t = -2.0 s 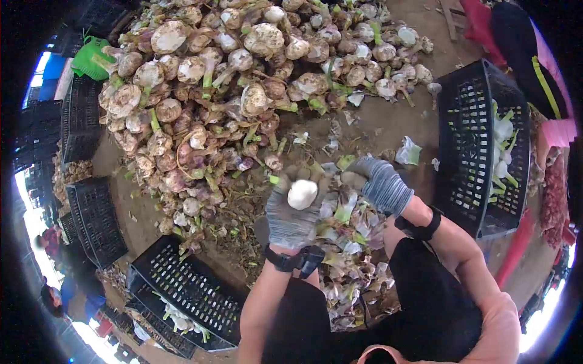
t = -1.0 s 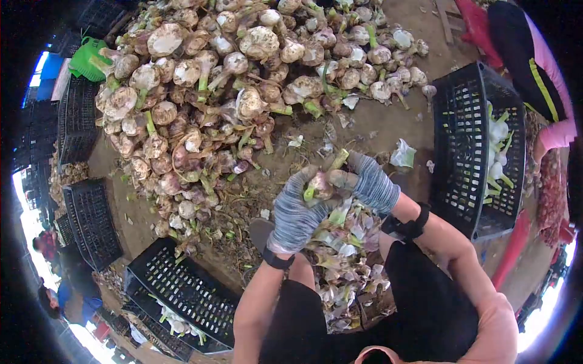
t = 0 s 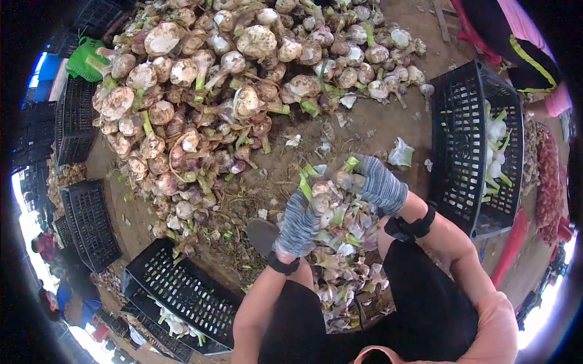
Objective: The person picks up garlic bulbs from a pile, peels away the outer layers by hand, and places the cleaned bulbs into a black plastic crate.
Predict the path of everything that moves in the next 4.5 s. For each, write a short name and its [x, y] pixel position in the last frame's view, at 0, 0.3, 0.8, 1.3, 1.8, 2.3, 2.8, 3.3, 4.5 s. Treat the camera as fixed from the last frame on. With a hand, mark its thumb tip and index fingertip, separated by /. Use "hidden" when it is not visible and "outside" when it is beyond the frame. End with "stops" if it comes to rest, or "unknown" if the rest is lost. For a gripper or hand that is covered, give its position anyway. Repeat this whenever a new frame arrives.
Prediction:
white garlic bulb with green stem: [322, 217] [322, 216] [322, 214] [312, 212] [304, 224] [311, 205] [301, 211] [199, 293] hidden
garlic bulb with green stem: [325, 190] [324, 190] [321, 179] [311, 191] [314, 192] [315, 170] [312, 184] [191, 270] hidden
purple-skinned garlic bulb: [238, 167] [238, 167] [238, 167] [238, 167] [238, 167] [238, 167] [238, 167] [238, 167] [301, 189]
left hand: [327, 199]/[324, 177] [327, 198]/[326, 184] [328, 193]/[321, 169] [304, 172]/[320, 172] [300, 180]/[320, 176] [305, 176]/[304, 164] [289, 177]/[308, 167] [180, 275]/[185, 263] [320, 199]/[293, 178]
right hand: [335, 178]/[333, 175] [342, 183]/[334, 177] [341, 177]/[341, 174] [334, 194]/[333, 180] [342, 197]/[335, 183] [338, 187]/[328, 178] [357, 213]/[346, 214] [336, 205]/[338, 197] [317, 179]/[316, 165]

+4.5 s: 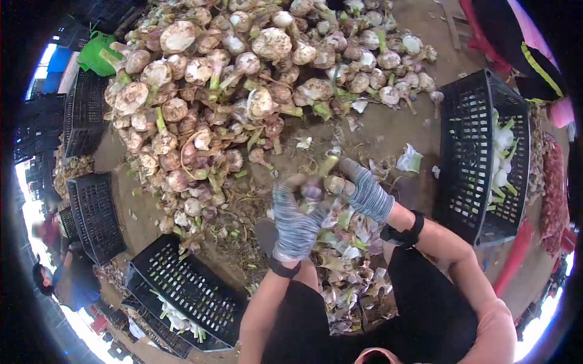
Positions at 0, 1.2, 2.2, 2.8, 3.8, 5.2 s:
purple-skinned garlic bulb: [312, 190] [330, 191] [331, 186] [319, 181] [323, 179] [324, 194]
left hand: [330, 201]/[304, 179] [343, 207]/[321, 176] [345, 201]/[324, 172] [303, 170]/[318, 165] [312, 173]/[313, 169] [310, 189]/[315, 181]
right hand: [328, 182]/[327, 168] [338, 183]/[334, 175] [345, 182]/[341, 175] [341, 190]/[339, 182] [346, 198]/[339, 183] [348, 190]/[345, 179]

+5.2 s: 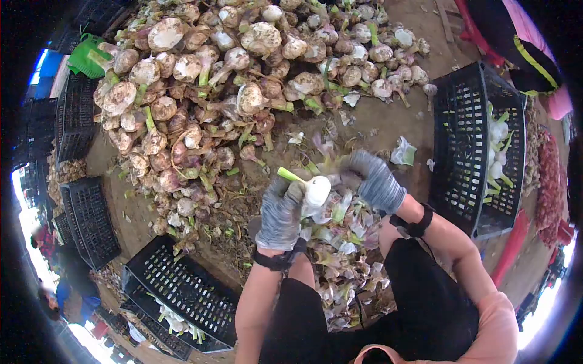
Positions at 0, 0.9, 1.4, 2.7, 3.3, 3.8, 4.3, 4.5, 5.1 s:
purple-skinned garlic bulb: [317, 189] hidden hidden [310, 208] [316, 212] [305, 202] [293, 192] [291, 198] [310, 202]
pinkish garlic bulb with green stem: [248, 152] [247, 153] [324, 179] [310, 179] [316, 184] [318, 163] [294, 168] [290, 172] [312, 172]
left hand: [303, 185]/[308, 176] [257, 163]/[245, 144] [330, 196]/[314, 163] [297, 180]/[315, 173] [317, 180]/[318, 169] [315, 173]/[313, 161] [275, 173]/[296, 160] [275, 178]/[296, 168] [300, 178]/[312, 170]
right hand: [342, 185]/[339, 173] [326, 192]/[326, 183] [334, 166]/[326, 160] [335, 182]/[333, 174] [340, 182]/[332, 170] [332, 189]/[328, 171] [360, 229]/[337, 224] [336, 216]/[323, 199] [324, 176]/[322, 162]

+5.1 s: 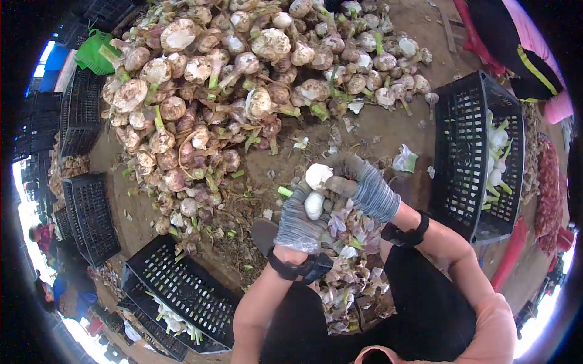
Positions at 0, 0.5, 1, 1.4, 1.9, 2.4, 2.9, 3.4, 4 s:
purple-skinned garlic bulb: [314, 205] hidden hidden hidden [280, 220] hidden hidden hidden hidden
pinkish garlic bulb with green stem: [318, 176] [330, 182] [322, 180] [324, 183] [281, 197] hidden hidden hidden hidden
left hand: [305, 181]/[317, 174] [321, 180]/[320, 182] [313, 177]/[314, 188] [314, 180]/[314, 188] [267, 200]/[278, 193] [165, 301]/[144, 296] [220, 198]/[205, 184] [334, 213]/[317, 177] [321, 207]/[323, 183]
right hand: [330, 180]/[328, 166] [338, 166]/[329, 180] [330, 185]/[333, 174] [330, 192]/[331, 175] [348, 199]/[347, 188] [341, 205]/[344, 195] [324, 215]/[322, 206] [320, 190]/[319, 186] [337, 190]/[332, 181]

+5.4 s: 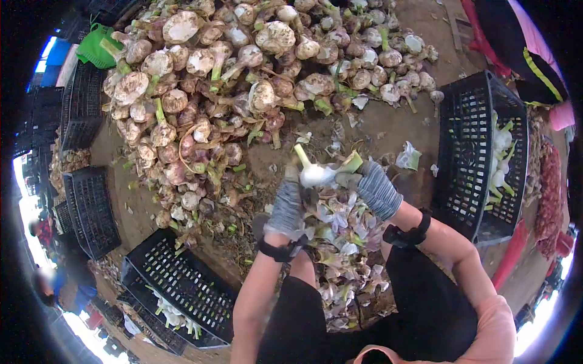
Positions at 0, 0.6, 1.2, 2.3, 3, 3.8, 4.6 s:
garlic bulb with dry yellowish stem: [314, 176] [327, 181] [330, 190] [321, 185] [198, 241] hidden hidden
tan garlic bulb with pale stem: [230, 197] [230, 197] [230, 197] [230, 197] [254, 186] [274, 177] [302, 169]
left hand: [295, 167]/[314, 169] [313, 180]/[313, 173] [325, 189]/[321, 179] [314, 189]/[311, 182] [198, 245]/[198, 230] [271, 197]/[259, 177] [308, 169]/[303, 153]
right hand: [338, 177]/[337, 174] [360, 161]/[346, 162] [338, 182]/[338, 174] [337, 183]/[336, 167] [339, 200]/[331, 186] [311, 195]/[314, 192] [329, 180]/[330, 162]

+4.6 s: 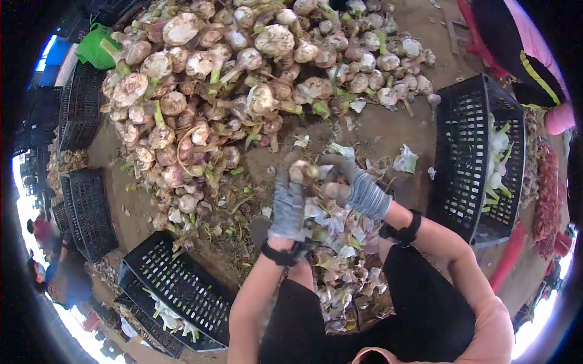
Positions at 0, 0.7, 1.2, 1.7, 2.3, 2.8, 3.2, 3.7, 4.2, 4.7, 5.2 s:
tan garlic bulb with pale stem: [301, 172] [327, 180] [322, 180] [324, 179] [321, 176] [315, 171] [320, 182] [316, 163] [332, 174] [331, 183] [330, 185]
left hand: [306, 172]/[301, 157] [339, 199]/[322, 165] [322, 191]/[318, 163] [313, 176]/[321, 162] [336, 185]/[312, 156] [312, 172]/[312, 166] [305, 167]/[323, 166] [298, 173]/[314, 162] [313, 173]/[318, 163] [324, 180]/[322, 169] [326, 188]/[320, 175]
right hand: [327, 183]/[328, 166] [341, 172]/[337, 167] [337, 169]/[334, 163] [341, 180]/[336, 167] [339, 176]/[337, 170] [340, 178]/[337, 170] [339, 187]/[327, 177] [343, 186]/[336, 174] [392, 149]/[384, 157] [344, 174]/[341, 167] [347, 172]/[344, 160]

